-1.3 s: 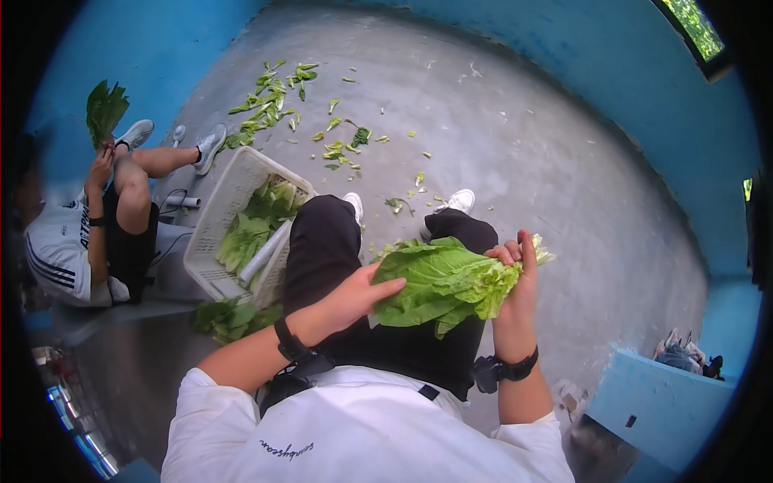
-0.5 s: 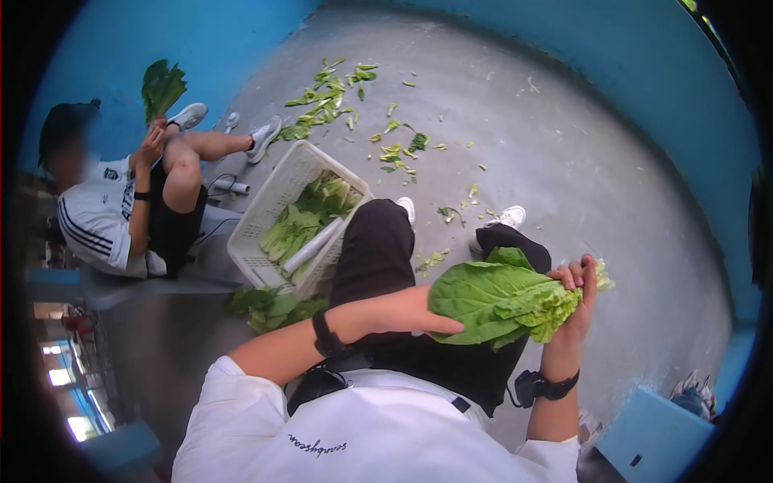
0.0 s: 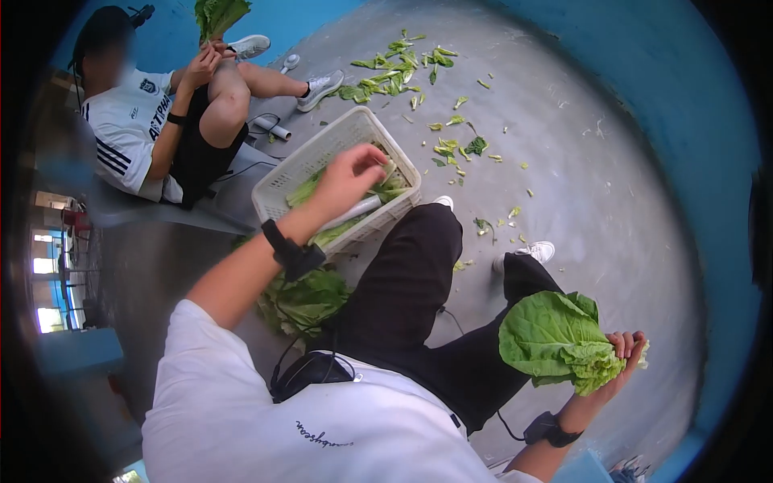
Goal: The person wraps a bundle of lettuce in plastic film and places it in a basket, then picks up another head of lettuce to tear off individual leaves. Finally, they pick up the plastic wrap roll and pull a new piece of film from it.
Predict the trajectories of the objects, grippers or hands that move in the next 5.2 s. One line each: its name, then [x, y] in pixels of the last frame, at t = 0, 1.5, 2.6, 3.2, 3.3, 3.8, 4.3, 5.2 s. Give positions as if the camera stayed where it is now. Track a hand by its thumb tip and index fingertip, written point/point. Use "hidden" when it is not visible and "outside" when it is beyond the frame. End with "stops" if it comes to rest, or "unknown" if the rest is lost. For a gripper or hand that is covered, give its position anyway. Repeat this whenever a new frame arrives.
bundle of green lettuce leaves: [568, 343] [537, 246] [533, 247] [533, 290] [529, 304] [533, 353] [523, 352] [516, 391]
roll of plastic wrap: [348, 216] [357, 182] [369, 191] [357, 166] [357, 165] [454, 205] [528, 326] [450, 361]
left hand: [381, 170]/[384, 163] [353, 216]/[357, 205] [362, 224]/[364, 219] [345, 189]/[359, 173] [341, 190]/[359, 169] [413, 252]/[428, 196] [460, 359]/[487, 299] [445, 305]/[476, 296]
right hand: [642, 340]/[640, 336] [594, 206]/[593, 207] [588, 208]/[588, 210] [595, 256]/[592, 261] [584, 272]/[582, 275] [552, 318]/[561, 314] [537, 316]/[537, 317] [518, 384]/[525, 383]

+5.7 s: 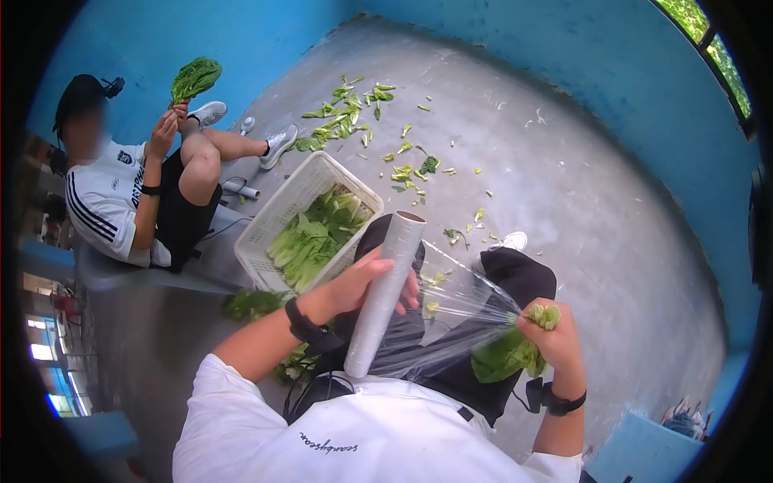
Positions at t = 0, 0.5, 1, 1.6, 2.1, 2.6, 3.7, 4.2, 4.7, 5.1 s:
bundle of green lettuce leaves: [513, 348] [533, 328] [463, 321] [466, 329] [469, 331] [481, 337] [473, 329] [483, 330] [494, 328] [512, 329]
roll of plastic wrap: [385, 293] [383, 291] [392, 301] [397, 301] [397, 308] [374, 313] [400, 307] [402, 316] [363, 294] [351, 290]
piece of clear plastic film: [449, 312] [435, 320] [421, 330] [427, 317] [434, 320] [425, 326] [432, 320] [436, 326] [432, 314] [402, 311]
left hand: [393, 261]/[412, 261] [399, 299]/[415, 269] [401, 329]/[427, 290] [417, 320]/[427, 281] [414, 331]/[430, 295] [387, 328]/[397, 300] [416, 310]/[430, 286] [417, 330]/[433, 309] [354, 276]/[379, 262] [321, 235]/[356, 236]
right hand: [520, 322]/[525, 324] [525, 313]/[540, 306] [442, 301]/[447, 287] [444, 302]/[451, 305] [448, 296]/[460, 300] [459, 300]/[472, 304] [448, 304]/[455, 297] [457, 302]/[470, 303] [485, 289]/[490, 296] [529, 277]/[524, 276]

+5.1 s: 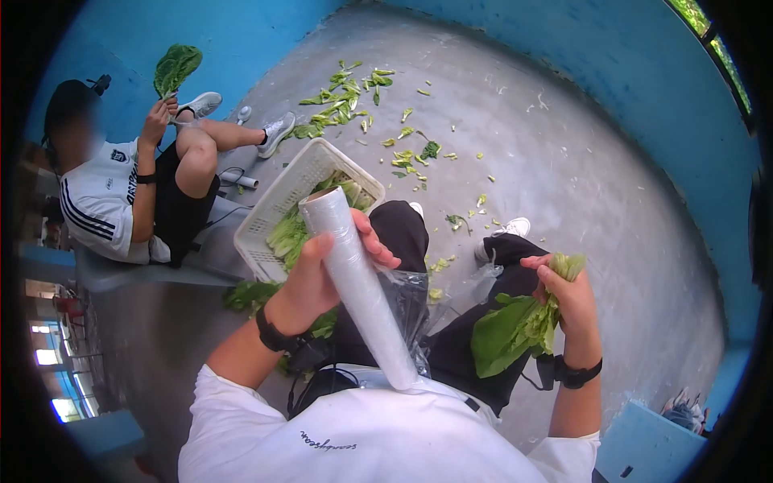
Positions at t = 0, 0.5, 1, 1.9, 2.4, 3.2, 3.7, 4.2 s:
bundle of green lettuce leaves: [522, 321] [461, 322] [480, 312] [544, 364] [573, 358] [510, 317] [531, 335] [535, 316]
roll of plastic wrap: [359, 287] [369, 294] [355, 278] [296, 222] [242, 219] [316, 247] stops
piece of clear plastic film: [413, 308] [411, 316] [402, 316] [458, 330] [514, 349] [469, 258] [476, 272] [465, 275]
left hand: [325, 230]/[362, 229] [351, 252]/[393, 243] [321, 184]/[350, 196] [235, 171]/[253, 175] [208, 184]/[213, 190] [452, 281]/[464, 213] [441, 240]/[442, 246] [405, 263]/[413, 251]
right hand: [540, 268]/[534, 267] [426, 308]/[425, 290] [457, 351]/[447, 341] [517, 369]/[521, 358] [548, 355]/[556, 350] [500, 288]/[504, 290] [529, 295]/[532, 298] [529, 290]/[534, 288]

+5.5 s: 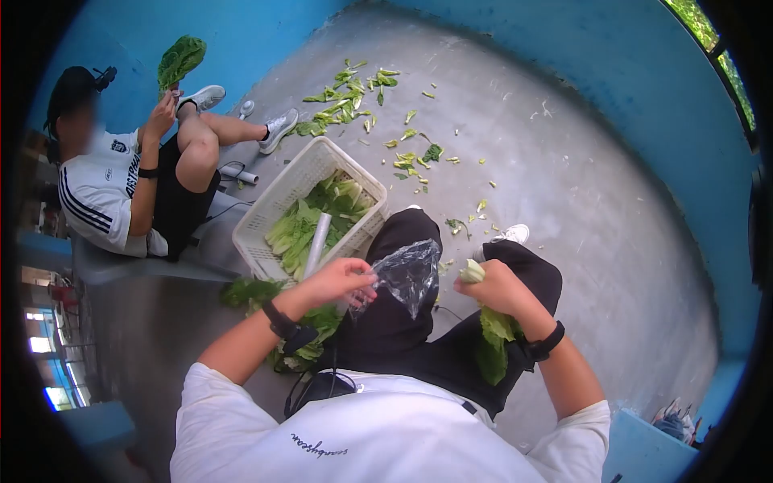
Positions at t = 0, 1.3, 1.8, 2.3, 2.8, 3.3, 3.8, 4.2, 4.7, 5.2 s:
bundle of green lettuce leaves: [493, 324] [520, 314] [421, 326] [405, 321] [402, 321] [404, 323] stops
piece of clear plastic film: [405, 273] [410, 286] [384, 289] [369, 291] [372, 291] [427, 270] [427, 271] [430, 271] [419, 266] [416, 266]
left hand: [373, 279]/[373, 281] [369, 275]/[373, 277] [367, 283]/[373, 277] [363, 286]/[366, 275] [371, 291]/[362, 290] [392, 290]/[390, 286] [385, 288]/[384, 284] [384, 296]/[381, 292] [386, 292]/[384, 289] [390, 287]/[391, 282]
right hand: [457, 286]/[470, 286] [498, 274]/[504, 274] [409, 287]/[404, 263] [399, 281]/[397, 250] [389, 284]/[403, 270] [397, 282]/[401, 281] [407, 281]/[393, 280] [399, 286]/[403, 287] [401, 287]/[408, 288] [400, 297]/[401, 292]

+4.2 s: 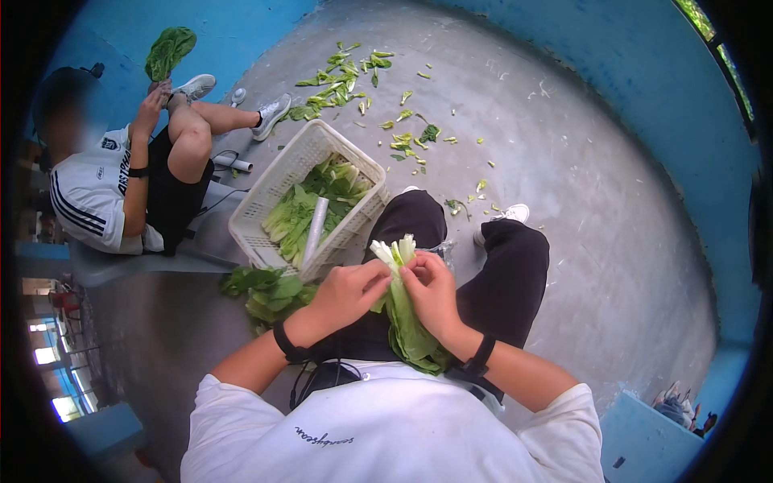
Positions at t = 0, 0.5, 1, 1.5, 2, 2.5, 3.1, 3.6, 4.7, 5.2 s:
bundle of green lettuce leaves: [407, 309] [406, 311] [408, 314] [412, 311] [411, 314] [405, 318] [407, 318] [409, 317] [429, 313] [448, 314]
piece of clear plastic film: [435, 254] [423, 248] [420, 248] [417, 256] [415, 263] [391, 287] [404, 276] [412, 271] [443, 292] [474, 292]
left hand: [388, 281]/[385, 277] [390, 277]/[388, 274] [394, 272]/[394, 266] [396, 284]/[393, 276] [382, 277]/[391, 272] [378, 280]/[383, 268] [390, 307]/[393, 289] [395, 308]/[397, 291] [434, 302]/[424, 255] [466, 310]/[458, 255]
right hand: [403, 270]/[407, 270] [405, 271]/[412, 272] [405, 282]/[405, 276] [437, 251]/[461, 222] [426, 269]/[434, 270] [392, 303]/[400, 299] [406, 289]/[405, 288] [411, 283]/[402, 279] [443, 306]/[427, 288] [474, 300]/[462, 286]

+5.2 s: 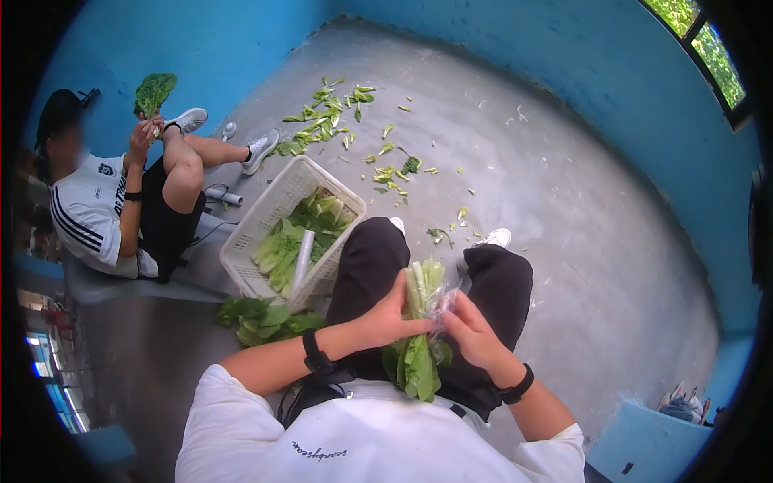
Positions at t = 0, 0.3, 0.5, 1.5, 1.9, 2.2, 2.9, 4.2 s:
piece of clear plastic film: [443, 307] [460, 304] [460, 312] [463, 316] [461, 315] [468, 309] [463, 311] [467, 305]
left hand: [436, 324]/[427, 273] [424, 314]/[427, 270] [422, 306]/[422, 265] [437, 317]/[447, 290] [444, 336]/[453, 315] [438, 319]/[443, 303] [448, 321]/[438, 273] [443, 321]/[441, 277]
right hand: [443, 313]/[432, 301] [467, 308]/[460, 306] [471, 308]/[463, 308] [479, 309]/[464, 305] [464, 314]/[455, 312] [487, 322]/[478, 321] [472, 316]/[465, 309] [459, 316]/[458, 309]

